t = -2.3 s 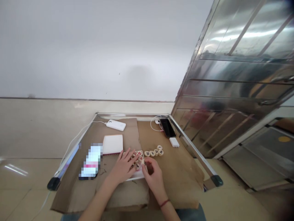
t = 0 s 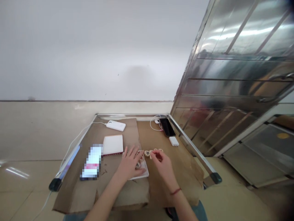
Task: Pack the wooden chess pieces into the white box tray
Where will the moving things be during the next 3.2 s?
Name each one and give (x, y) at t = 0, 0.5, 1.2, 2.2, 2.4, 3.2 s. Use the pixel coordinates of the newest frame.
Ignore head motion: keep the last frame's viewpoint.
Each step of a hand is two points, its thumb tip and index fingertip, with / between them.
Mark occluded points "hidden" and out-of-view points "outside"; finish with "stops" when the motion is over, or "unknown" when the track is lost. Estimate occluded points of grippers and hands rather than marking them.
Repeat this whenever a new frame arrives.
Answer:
round wooden chess piece: hidden (145, 167) hidden (138, 165) stops
round wooden chess piece: (152, 154) (150, 165) (153, 165) (143, 164) stops
left hand: (144, 170)/(144, 152) (145, 171)/(148, 163) (145, 171)/(144, 168) (135, 176)/(138, 166) (135, 174)/(139, 166) (131, 171)/(134, 163)
right hand: (151, 153)/(151, 154) (151, 163)/(153, 161) (154, 162)/(154, 162) (145, 168)/(144, 166) (145, 168)/(143, 167) (149, 156)/(143, 152)

